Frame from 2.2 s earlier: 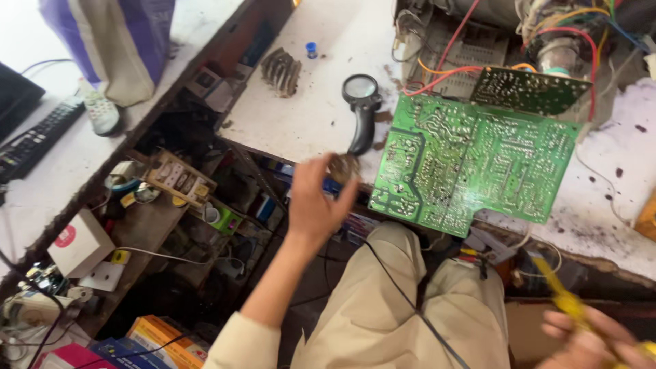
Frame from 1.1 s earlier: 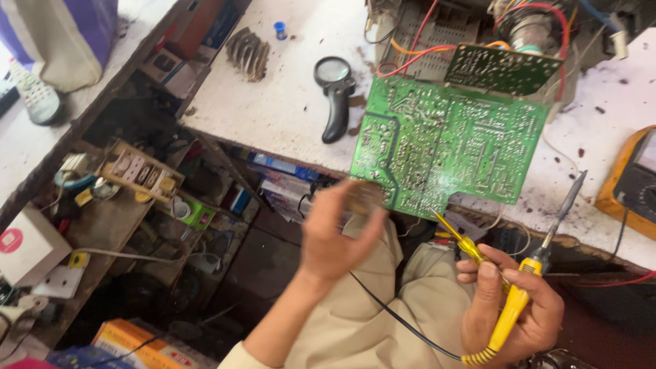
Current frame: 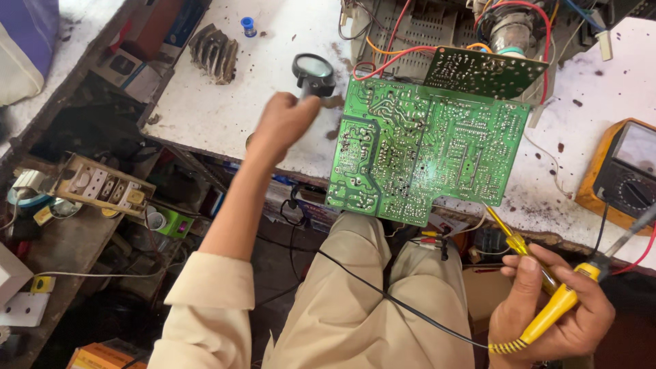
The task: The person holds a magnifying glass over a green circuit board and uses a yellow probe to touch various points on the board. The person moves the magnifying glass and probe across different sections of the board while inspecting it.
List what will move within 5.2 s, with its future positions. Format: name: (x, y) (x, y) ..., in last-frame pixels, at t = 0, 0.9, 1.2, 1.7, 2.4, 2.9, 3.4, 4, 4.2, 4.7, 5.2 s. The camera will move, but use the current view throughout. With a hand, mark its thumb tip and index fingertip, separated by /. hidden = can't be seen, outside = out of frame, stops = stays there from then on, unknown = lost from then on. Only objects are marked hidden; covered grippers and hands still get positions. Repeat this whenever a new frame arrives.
black magnifying glass: (312, 84) (439, 216) (430, 216) (435, 224) (434, 227) (432, 230) (432, 232) (441, 231) (442, 230) (444, 221) (444, 220)
yellow tester screwdriver: (520, 246) (519, 240) (488, 227) (476, 223) (478, 228) (476, 231) (476, 236) (488, 235) (491, 233) (490, 225) (486, 221)
yellow soldering iron: (580, 282) (580, 276) (541, 254) (514, 233) (520, 243) (515, 248) (517, 253) (530, 253) (535, 254) (541, 251) (528, 235)
left hand: (316, 102)/(307, 122) (435, 267)/(424, 251) (427, 270)/(421, 254) (430, 280)/(425, 257) (429, 282)/(422, 262) (428, 284)/(419, 266) (428, 286)/(419, 267) (436, 285)/(428, 260) (437, 285)/(430, 262) (440, 277)/(435, 253) (440, 276)/(434, 253)
right hand: (530, 268)/(565, 275) (531, 261)/(568, 271) (496, 241)/(525, 249) (470, 225)/(496, 231) (473, 236)/(503, 239) (471, 239)/(497, 244) (471, 245)/(498, 252) (482, 241)/(511, 253) (487, 241)/(514, 253) (493, 240)/(520, 251) (481, 228)/(508, 234)

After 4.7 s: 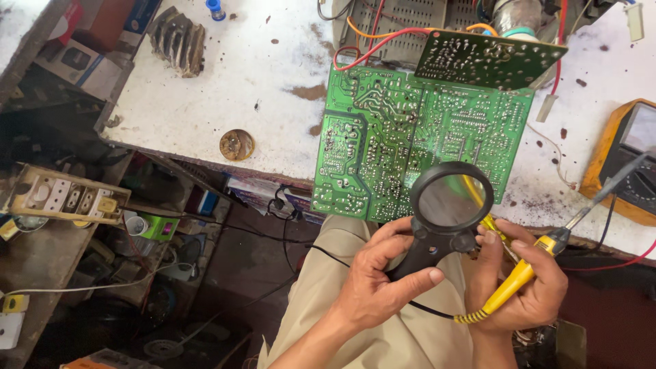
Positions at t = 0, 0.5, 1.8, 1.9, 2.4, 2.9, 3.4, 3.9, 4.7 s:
yellow tester screwdriver: (490, 221) (485, 216) (552, 195) stops
yellow soldering iron: (543, 246) (530, 230) (620, 250) (640, 273) (510, 258) (504, 248) (500, 251) (506, 248) (506, 247)
right hand: (492, 235)/(521, 247) (479, 222)/(509, 228) (618, 258)/(609, 237) (639, 279)/(614, 254) (520, 264)/(520, 255) (511, 257)/(513, 245) (507, 259)/(511, 245) (515, 252)/(514, 244) (513, 252)/(512, 242)

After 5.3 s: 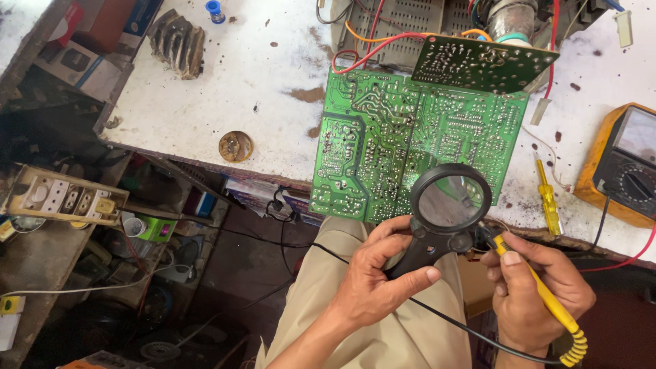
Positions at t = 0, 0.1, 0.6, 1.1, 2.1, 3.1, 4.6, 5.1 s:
black magnifying glass: (440, 221) (440, 222) (440, 221) (437, 220) (444, 209) (438, 204) stops
yellow tester screwdriver: (547, 197) (547, 197) (547, 197) (547, 197) (547, 197) (547, 197) (498, 190) (495, 189)
yellow soldering iron: (502, 246) (505, 246) (500, 248) (512, 255) (532, 267) (529, 265) (541, 190) (526, 186)
left hand: (436, 278)/(428, 253) (435, 278)/(428, 252) (435, 277)/(427, 253) (432, 275)/(426, 253) (440, 265)/(433, 244) (435, 258)/(427, 242) (439, 260)/(434, 237) (440, 260)/(434, 238)
right hand: (509, 251)/(509, 243) (513, 251)/(511, 242) (508, 250)/(507, 241) (520, 259)/(520, 252) (546, 276)/(542, 275) (542, 275)/(541, 272) (491, 195)/(523, 197) (484, 194)/(515, 190)

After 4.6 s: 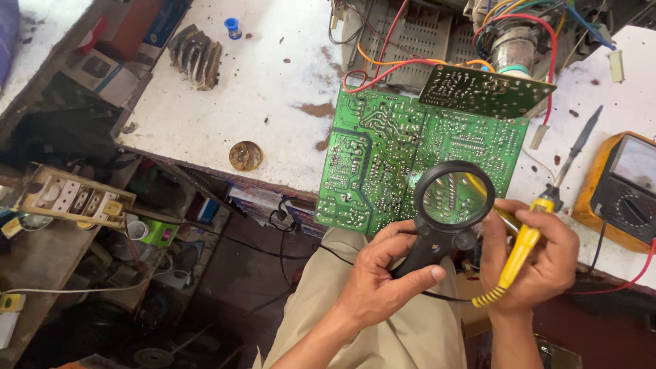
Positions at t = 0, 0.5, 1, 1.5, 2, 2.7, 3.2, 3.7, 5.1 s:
yellow tester screwdriver: (498, 210) (495, 209) (506, 217) (479, 205) (501, 210) (476, 205) (482, 192) (550, 224) (538, 227)
yellow soldering iron: (540, 212) (526, 207) (559, 238) (513, 209) (552, 226) (515, 211) (531, 217) (583, 249) (567, 187)
right hand: (491, 215)/(522, 218) (484, 214)/(515, 210) (521, 229)/(547, 240) (475, 215)/(501, 217) (511, 220)/(542, 229) (477, 213)/(502, 219) (496, 216)/(521, 223) (544, 232)/(567, 244) (586, 183)/(557, 178)

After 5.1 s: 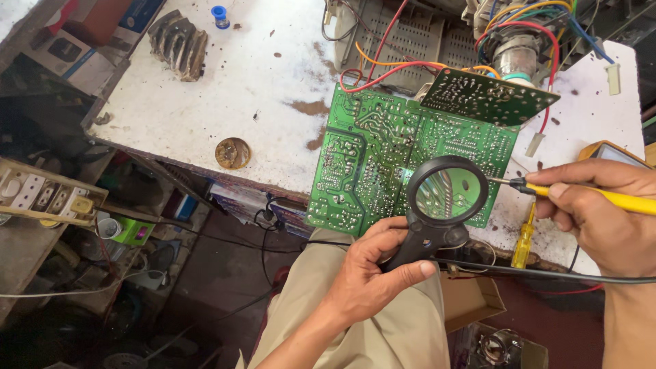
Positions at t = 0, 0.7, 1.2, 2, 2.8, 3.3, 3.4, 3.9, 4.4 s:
yellow soldering iron: (548, 192) (544, 189) (545, 188) (546, 238) (486, 250) (485, 249) (485, 249) (489, 253) (483, 248)
right hand: (566, 189)/(539, 183) (559, 186)/(536, 181) (565, 185)/(540, 176) (554, 228)/(547, 231) (491, 247)/(488, 243) (490, 245)/(487, 241) (489, 247)/(486, 241) (496, 250)/(492, 247) (487, 246)/(486, 240)

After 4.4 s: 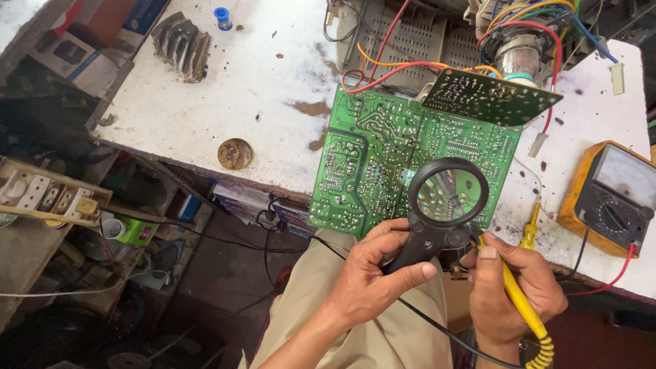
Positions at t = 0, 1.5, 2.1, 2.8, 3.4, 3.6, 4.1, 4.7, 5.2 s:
black magnifying glass: (437, 216) (438, 207) (437, 201) (443, 193) (448, 191) (450, 189) (450, 217) (449, 225) (441, 241)
yellow soldering iron: (486, 249) (527, 267) (532, 272) (534, 275) (536, 276) (534, 276) (540, 288) (539, 293) (539, 300)
left hand: (431, 273)/(426, 252) (432, 263)/(429, 244) (433, 257)/(429, 236) (438, 248)/(436, 228) (442, 247)/(443, 226) (444, 246)/(442, 225) (443, 271)/(440, 252) (444, 280)/(441, 261) (435, 294)/(430, 270)
right hand: (490, 246)/(488, 241) (546, 280)/(537, 275) (550, 285)/(538, 282) (553, 287)/(542, 284) (554, 293)/(547, 286) (553, 294)/(547, 286) (554, 305)/(546, 299) (554, 310)/(547, 305) (561, 315)/(555, 303)

